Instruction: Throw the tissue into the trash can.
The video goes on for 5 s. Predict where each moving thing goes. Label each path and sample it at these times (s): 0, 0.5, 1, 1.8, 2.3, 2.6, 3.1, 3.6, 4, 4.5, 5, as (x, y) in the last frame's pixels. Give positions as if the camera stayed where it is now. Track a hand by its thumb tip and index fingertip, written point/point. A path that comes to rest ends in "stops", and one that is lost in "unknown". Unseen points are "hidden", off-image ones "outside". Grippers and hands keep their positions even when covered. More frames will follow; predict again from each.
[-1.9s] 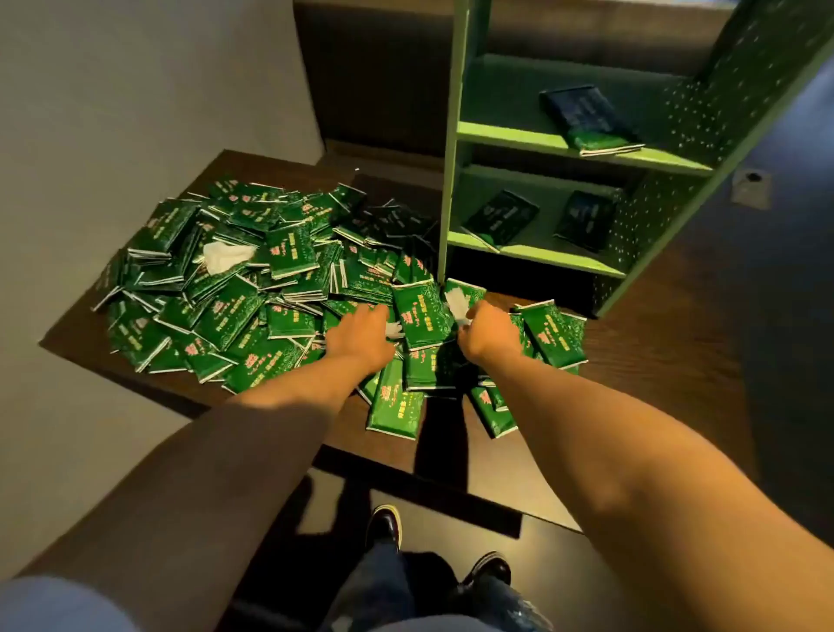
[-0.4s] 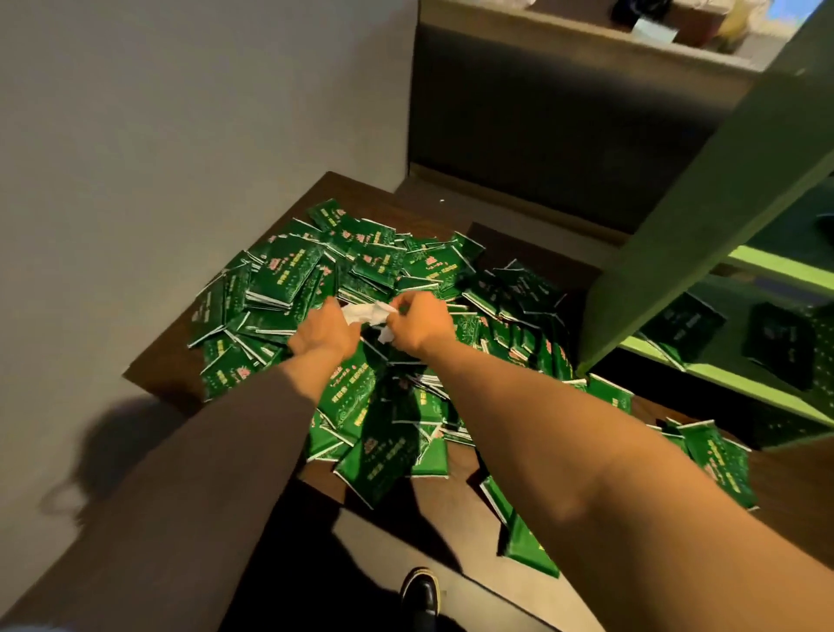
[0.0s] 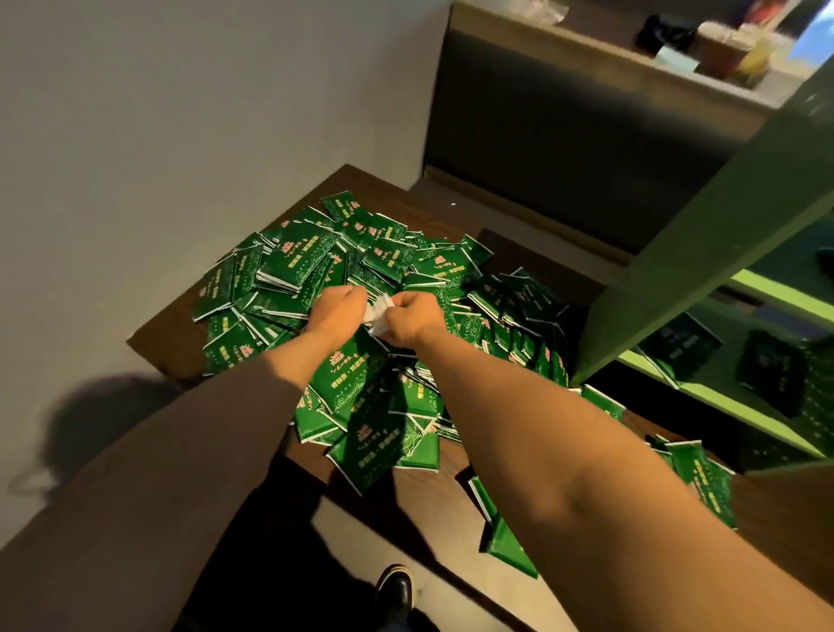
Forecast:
crumpled white tissue: (378, 313) (453, 337) (540, 389) outside outside outside outside outside hidden hidden hidden
left hand: (358, 292)/(357, 308) (434, 314)/(438, 305) (525, 363)/(537, 362) outside outside outside outside outside outside outside (672, 534)/(663, 538)
right hand: (386, 327)/(378, 317) (443, 327)/(444, 327) (526, 365)/(523, 361) outside outside outside outside outside outside outside (719, 568)/(707, 554)

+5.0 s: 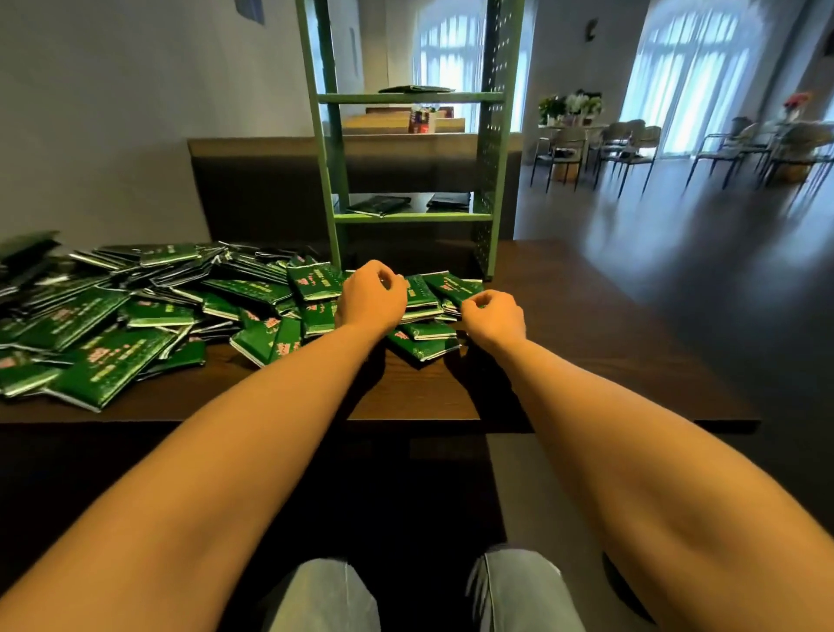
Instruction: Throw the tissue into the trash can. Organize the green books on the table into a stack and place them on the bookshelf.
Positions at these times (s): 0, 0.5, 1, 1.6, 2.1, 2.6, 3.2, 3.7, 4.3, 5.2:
stack of green booklets: (417, 293) (416, 287) (427, 272) (428, 264) (426, 259) (454, 267) (451, 275) (459, 268) (454, 278) (446, 270)
left hand: (399, 275)/(398, 284) (418, 298)/(396, 288) (409, 271)/(406, 264) (399, 277)/(396, 259) (409, 259)/(404, 255) (409, 291)/(403, 281) (398, 272)/(404, 259) (407, 265)/(413, 253) (425, 312)/(425, 281) (405, 254)/(418, 252)
right hand: (466, 302)/(462, 307) (434, 291)/(435, 306) (431, 278)/(433, 295) (440, 269)/(434, 270) (436, 265)/(428, 255) (459, 275)/(454, 265) (447, 274)/(441, 277) (459, 266)/(455, 269) (456, 278)/(452, 280) (452, 267)/(444, 262)

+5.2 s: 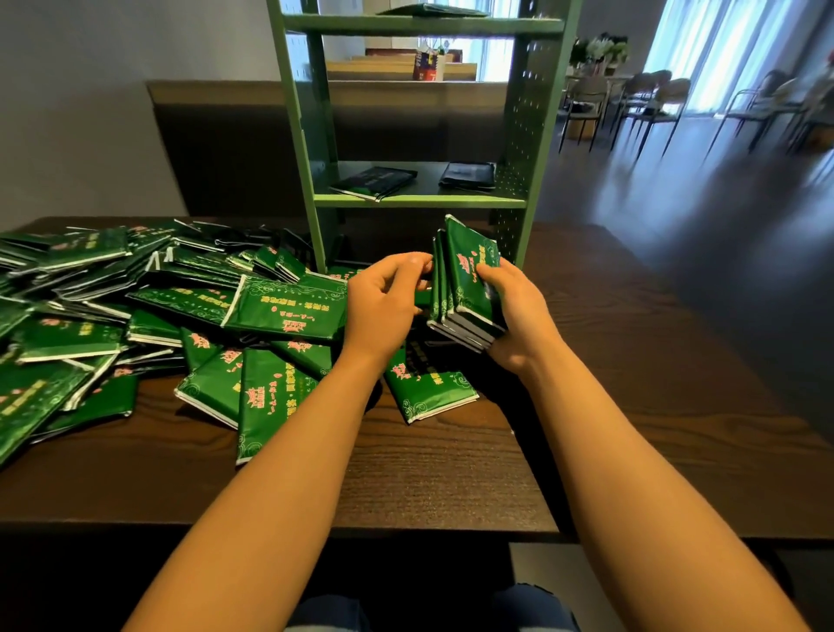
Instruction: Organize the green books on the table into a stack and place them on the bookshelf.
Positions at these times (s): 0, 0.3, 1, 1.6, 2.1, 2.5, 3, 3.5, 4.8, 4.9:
stack of green booklets: (467, 281) (467, 302) (463, 309) (472, 284) (458, 288) (507, 293) (491, 302) (489, 302) (509, 296) (507, 296)
left hand: (410, 261)/(430, 257) (405, 318)/(423, 297) (439, 365)/(398, 328) (431, 262)/(430, 262) (416, 263)/(424, 295) (435, 305)/(419, 283) (447, 329)/(445, 291) (397, 287)/(406, 249) (455, 326)/(457, 302) (450, 320)/(450, 309)
right hand: (473, 275)/(462, 267) (471, 292)/(476, 283) (467, 294)/(475, 281) (478, 277)/(466, 264) (465, 277)/(452, 265) (513, 284)/(525, 273) (495, 287)/(511, 271) (497, 284)/(512, 269) (517, 284)/(532, 275) (513, 285)/(529, 273)

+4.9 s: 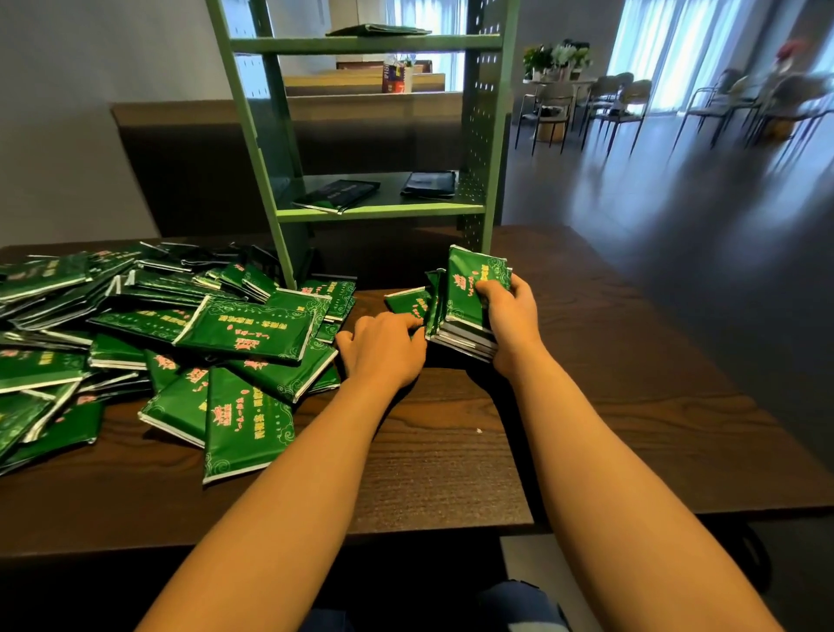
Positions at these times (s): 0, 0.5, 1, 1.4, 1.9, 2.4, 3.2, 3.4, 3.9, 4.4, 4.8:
stack of green booklets: (472, 298) (456, 305) (462, 300) (445, 294) (524, 288) (507, 294) (434, 294) (440, 298) (427, 310) stops
left hand: (417, 325)/(418, 315) (409, 321)/(415, 282) (370, 288)/(376, 256) (417, 291)/(418, 273) (457, 285)/(427, 287) (434, 306)/(421, 299) (401, 291)/(395, 267) (427, 306)/(411, 274) (406, 312)/(407, 273) (419, 314)/(404, 261) (421, 293)/(407, 275)
right hand: (476, 287)/(492, 275) (461, 291)/(476, 270) (466, 284)/(487, 256) (442, 289)/(464, 261) (527, 279)/(554, 271) (507, 288)/(535, 267) (461, 270)/(462, 252) (448, 278)/(452, 263) (426, 325)/(434, 271) (429, 354)/(425, 282) (421, 323)/(429, 282)

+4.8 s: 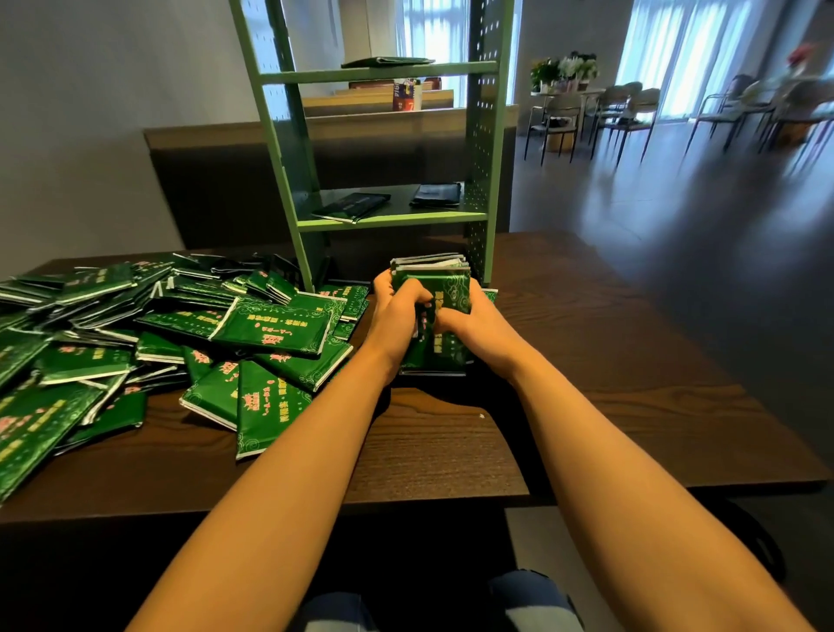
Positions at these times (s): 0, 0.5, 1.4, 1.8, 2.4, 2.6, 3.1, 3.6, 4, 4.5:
stack of green booklets: (433, 314) (515, 282) (463, 292) (426, 314) (415, 331) (418, 336) (419, 354) (425, 349) (417, 323) (378, 278)
left hand: (427, 293)/(415, 279) (453, 317)/(441, 294) (408, 307)/(416, 282) (415, 265)/(433, 296) (407, 321)/(405, 296) (403, 319)/(395, 310) (392, 375)/(402, 308) (405, 376)/(398, 319) (383, 299)/(350, 239) (359, 251)/(378, 288)
right hand: (428, 322)/(436, 285) (514, 282)/(496, 286) (468, 290)/(450, 292) (427, 322)/(429, 288) (415, 351)/(412, 296) (410, 334)/(410, 301) (424, 392)/(415, 329) (434, 381)/(424, 324) (404, 347)/(421, 303) (378, 275)/(386, 294)

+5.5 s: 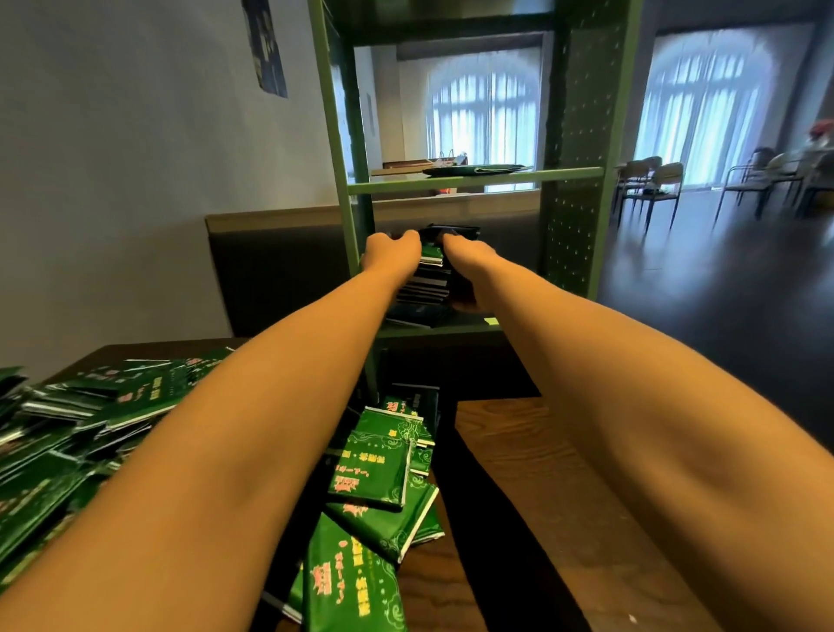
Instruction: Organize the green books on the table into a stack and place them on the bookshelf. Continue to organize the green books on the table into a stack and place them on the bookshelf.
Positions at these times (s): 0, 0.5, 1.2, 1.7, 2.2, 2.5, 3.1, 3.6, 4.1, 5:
stack of green booklets: (429, 267) (430, 286) (437, 282) (440, 281) (424, 275) (416, 269) (415, 266) (419, 264) (392, 277) (392, 277)
left hand: (412, 235)/(396, 241) (409, 252)/(391, 254) (429, 266)/(411, 262) (423, 316)/(425, 254) (405, 288)/(407, 264) (400, 286)/(400, 274) (392, 300)/(414, 240) (411, 291)/(399, 280) (438, 345)/(416, 333) (317, 456)/(297, 456)
right hand: (442, 241)/(446, 268) (442, 255)/(445, 265) (444, 271)/(437, 277) (449, 254)/(434, 274) (434, 252)/(417, 272) (434, 233)/(414, 266) (429, 219)/(416, 257) (435, 242)/(427, 254) (474, 317)/(470, 316) (378, 494)/(400, 489)

